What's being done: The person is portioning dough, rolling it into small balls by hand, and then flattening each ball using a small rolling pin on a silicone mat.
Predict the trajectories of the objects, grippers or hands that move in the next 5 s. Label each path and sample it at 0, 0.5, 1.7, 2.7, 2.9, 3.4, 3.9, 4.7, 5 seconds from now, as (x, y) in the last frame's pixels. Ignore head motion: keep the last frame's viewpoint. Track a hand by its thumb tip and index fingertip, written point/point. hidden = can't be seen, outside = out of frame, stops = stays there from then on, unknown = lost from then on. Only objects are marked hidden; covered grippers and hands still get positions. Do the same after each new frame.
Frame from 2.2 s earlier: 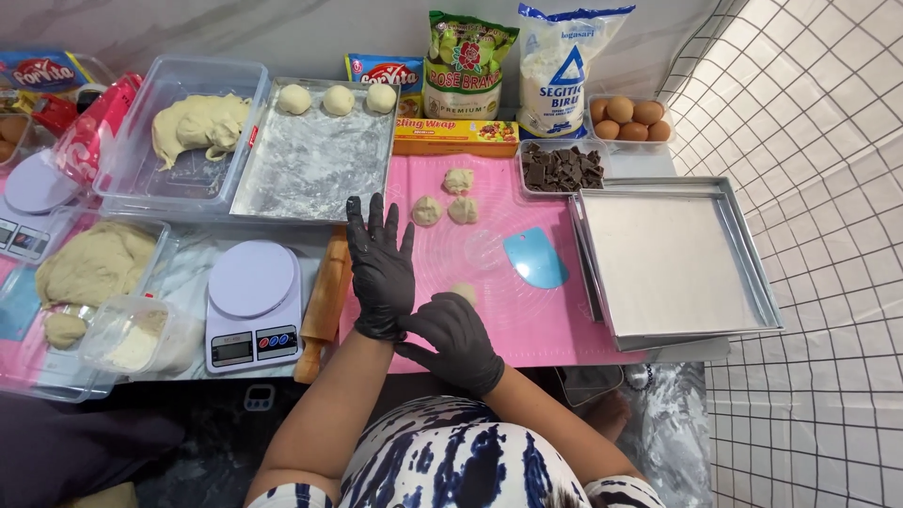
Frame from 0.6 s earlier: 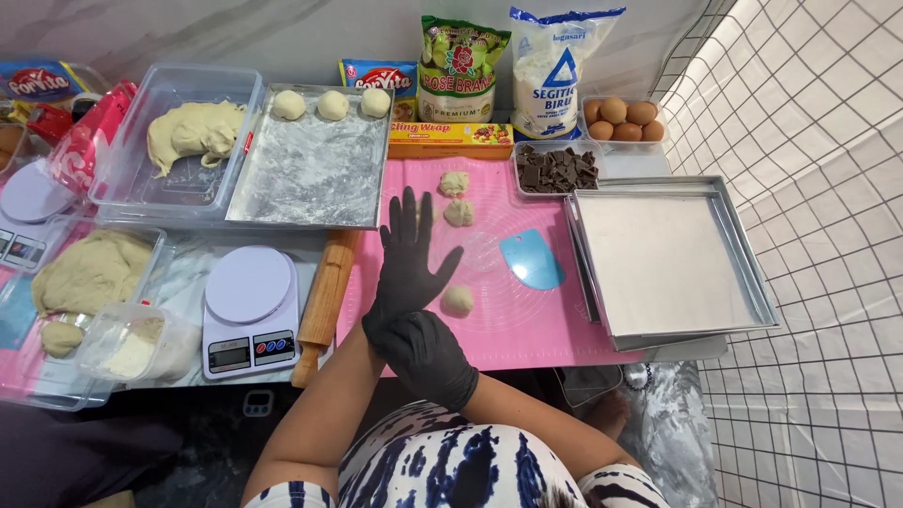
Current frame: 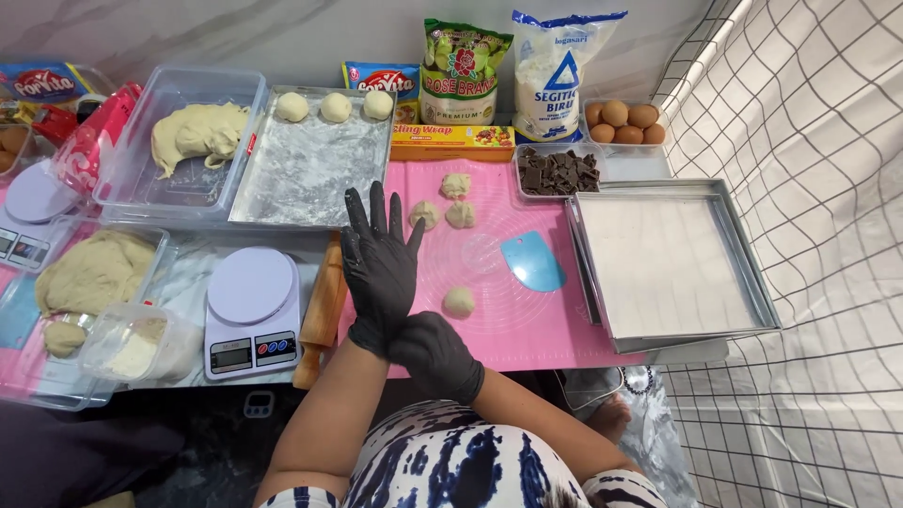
wooden rolling pin: (325, 302) (325, 302) (366, 270) (450, 290) (457, 277) (441, 279) (430, 274) (435, 276) (434, 286)
left hand: (352, 226)/(352, 189) (364, 302)/(329, 263) (351, 338)/(323, 289) (396, 328)/(422, 276) (400, 322)/(416, 264) (341, 305)/(343, 278) (346, 302)/(349, 279) (352, 308)/(358, 279) (357, 322)/(364, 277)
right hand: (383, 352)/(383, 341) (451, 341)/(449, 326) (520, 332)/(519, 317) (518, 318)/(515, 265) (528, 310)/(527, 273) (526, 302)/(524, 265) (525, 296)/(519, 257) (515, 303)/(503, 253) (512, 317)/(508, 264)

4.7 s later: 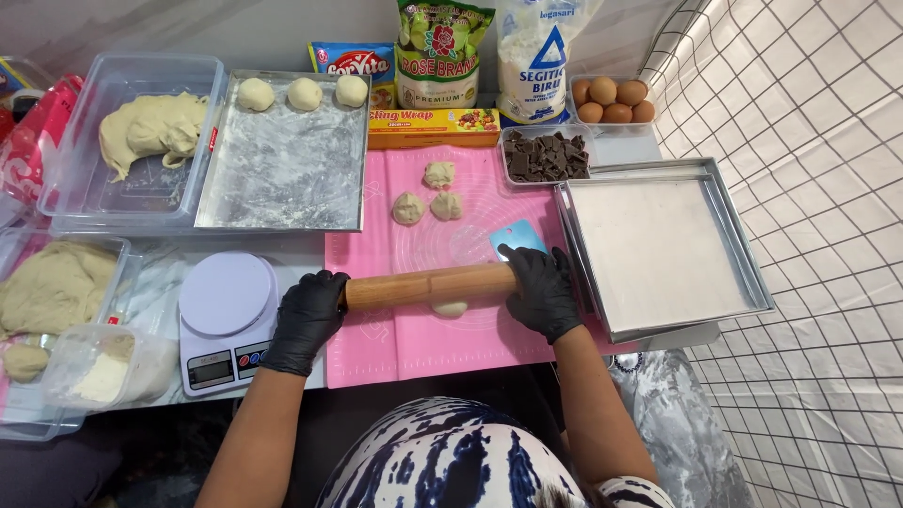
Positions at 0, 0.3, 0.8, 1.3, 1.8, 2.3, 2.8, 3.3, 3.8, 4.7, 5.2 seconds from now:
wooden rolling pin: (432, 286) (432, 298) (438, 320) (436, 315) (436, 292) (435, 281) (435, 294) (435, 316) (436, 323) (430, 279) (432, 301)
left hand: (342, 310)/(346, 279) (348, 326)/(353, 278) (357, 371)/(349, 305) (375, 333)/(346, 283) (373, 285)/(341, 242) (367, 262)/(327, 225) (369, 292)/(342, 250) (369, 339)/(343, 290) (370, 351)/(339, 306) (361, 262)/(312, 231) (366, 310)/(330, 267)
right hand: (511, 298)/(498, 247) (509, 313)/(504, 259) (497, 361)/(513, 302) (494, 347)/(511, 294) (493, 298)/(510, 255) (504, 259)/(505, 230) (504, 284)/(506, 249) (506, 332)/(511, 292) (506, 347)/(517, 308) (505, 251)/(504, 225) (505, 299)/(500, 263)

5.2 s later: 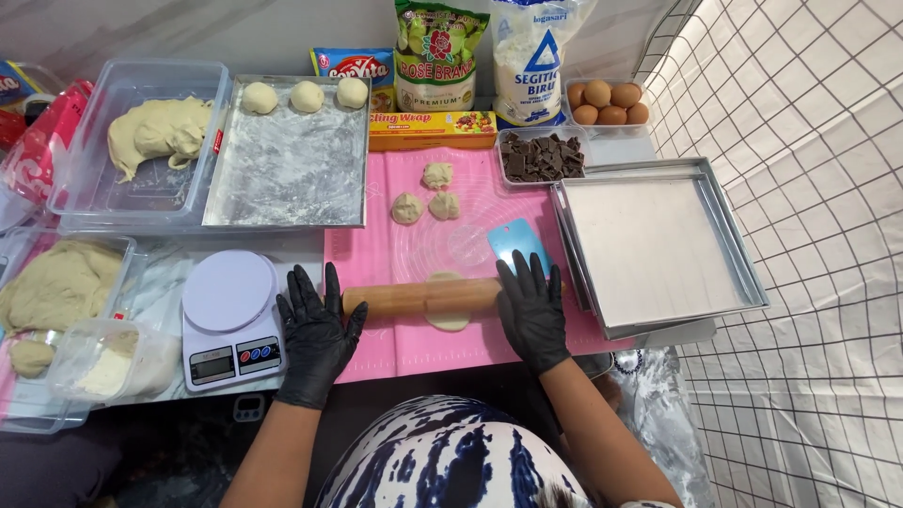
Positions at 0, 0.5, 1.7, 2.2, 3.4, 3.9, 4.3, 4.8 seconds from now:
wooden rolling pin: (429, 298) (434, 324) (427, 284) (428, 318) (426, 278) (428, 312) (428, 321) (424, 285)
left hand: (364, 306)/(329, 264) (362, 360)/(334, 314) (365, 285)/(330, 247) (367, 352)/(332, 306) (363, 269)/(334, 237) (360, 337)/(334, 289) (358, 354)/(332, 308) (364, 286)/(336, 245)
right hand: (501, 295)/(496, 260) (508, 355)/(507, 320) (485, 266)/(491, 237) (488, 351)/(503, 307) (476, 257)/(487, 231) (479, 340)/(494, 290) (487, 361)/(498, 314) (475, 270)/(488, 240)

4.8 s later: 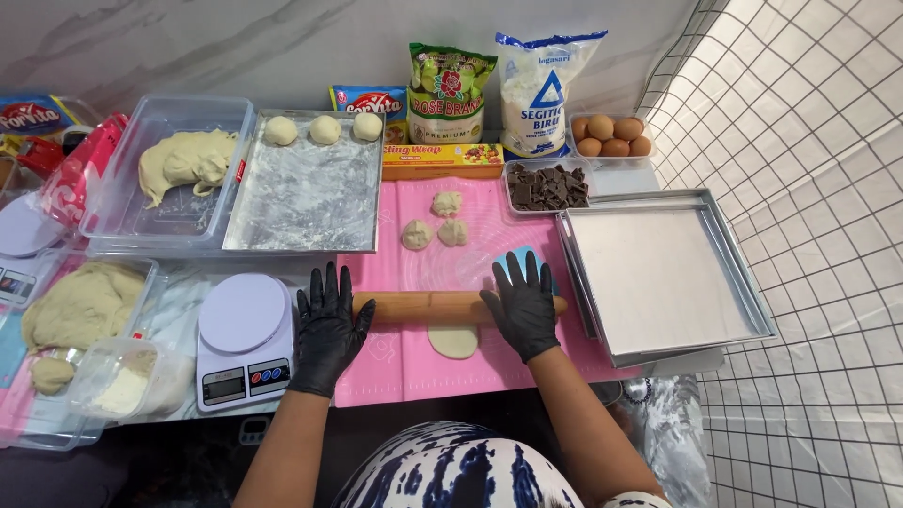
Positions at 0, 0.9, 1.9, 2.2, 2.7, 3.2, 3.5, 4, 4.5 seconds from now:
wooden rolling pin: (432, 308) (435, 340) (431, 302) (431, 301) (435, 336) (438, 344) (432, 341) (394, 297) (385, 289)
left hand: (373, 308)/(347, 268) (366, 369)/(344, 321) (375, 295)/(349, 259) (374, 297)/(349, 259) (370, 364)/(350, 310) (373, 377)/(369, 333) (371, 403)/(356, 380) (371, 383)/(354, 411) (373, 360)/(388, 365)
right hand: (481, 293)/(494, 264) (485, 382)/(501, 333) (480, 281)/(491, 253) (482, 283)/(489, 255) (487, 370)/(496, 322) (499, 378)/(504, 333) (519, 388)/(519, 344) (506, 358)/(509, 322) (501, 351)/(506, 315)

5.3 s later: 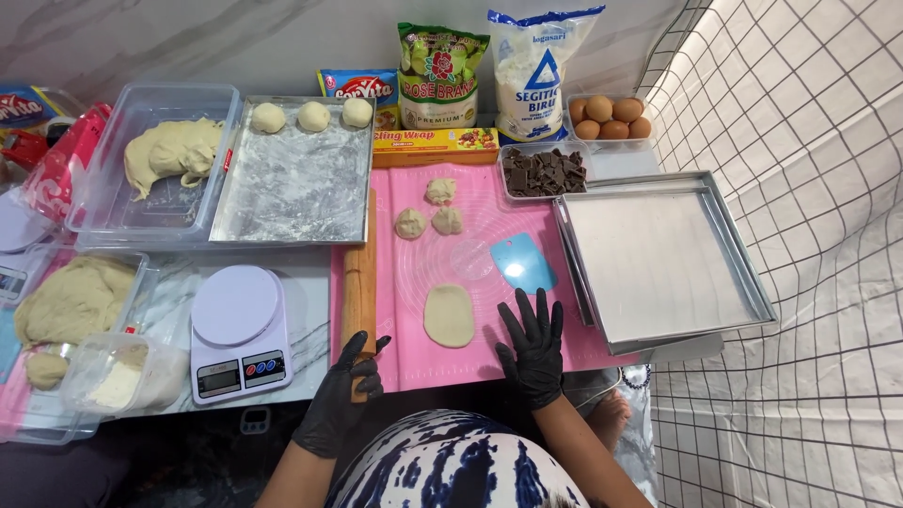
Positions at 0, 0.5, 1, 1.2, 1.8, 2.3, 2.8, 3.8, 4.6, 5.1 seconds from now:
wooden rolling pin: (358, 286) (365, 286) (371, 267) (367, 269) stops
left hand: (360, 338)/(389, 340) (382, 343)/(377, 340) (371, 357)/(337, 323) (366, 356)/(329, 322) (454, 354)/(447, 309) (444, 359)/(424, 308) (430, 353)/(412, 308) (423, 341)/(409, 303) stops
right hand: (498, 341)/(501, 305) (494, 338)/(499, 303) (482, 338)/(482, 307) (478, 328)/(479, 298) (469, 335)/(472, 299) (447, 329)/(448, 286) (472, 309)/(477, 272) (581, 137)/(583, 124) (592, 87)/(598, 83) (602, 116)/(617, 114)

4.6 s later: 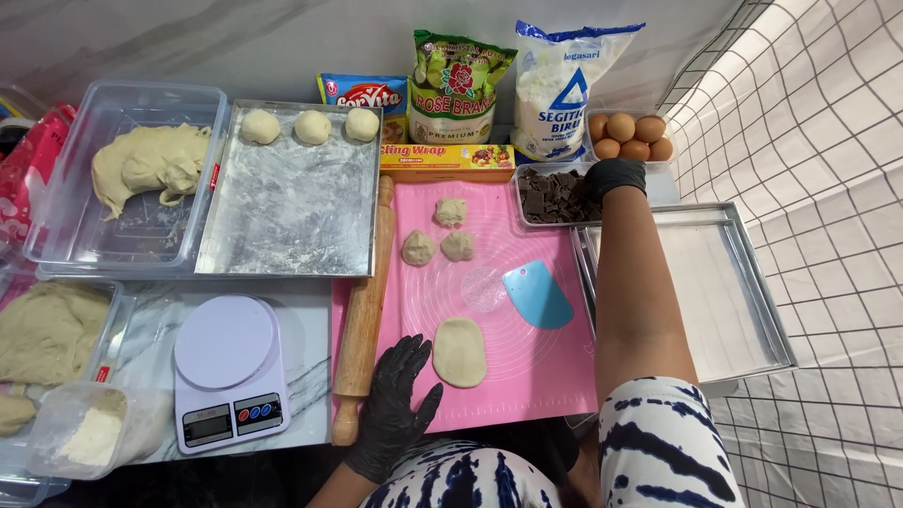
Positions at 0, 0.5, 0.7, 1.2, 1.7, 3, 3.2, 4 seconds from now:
dark chocolate piece: hidden hidden hidden (520, 245) (462, 355) (453, 353) stops
right hand: (624, 113)/(630, 107) (629, 140)/(642, 136) (587, 141)/(601, 121) (524, 244)/(522, 233) (462, 349)/(455, 349) (447, 361)/(446, 332) (446, 360)/(454, 336) (449, 364)/(456, 344)

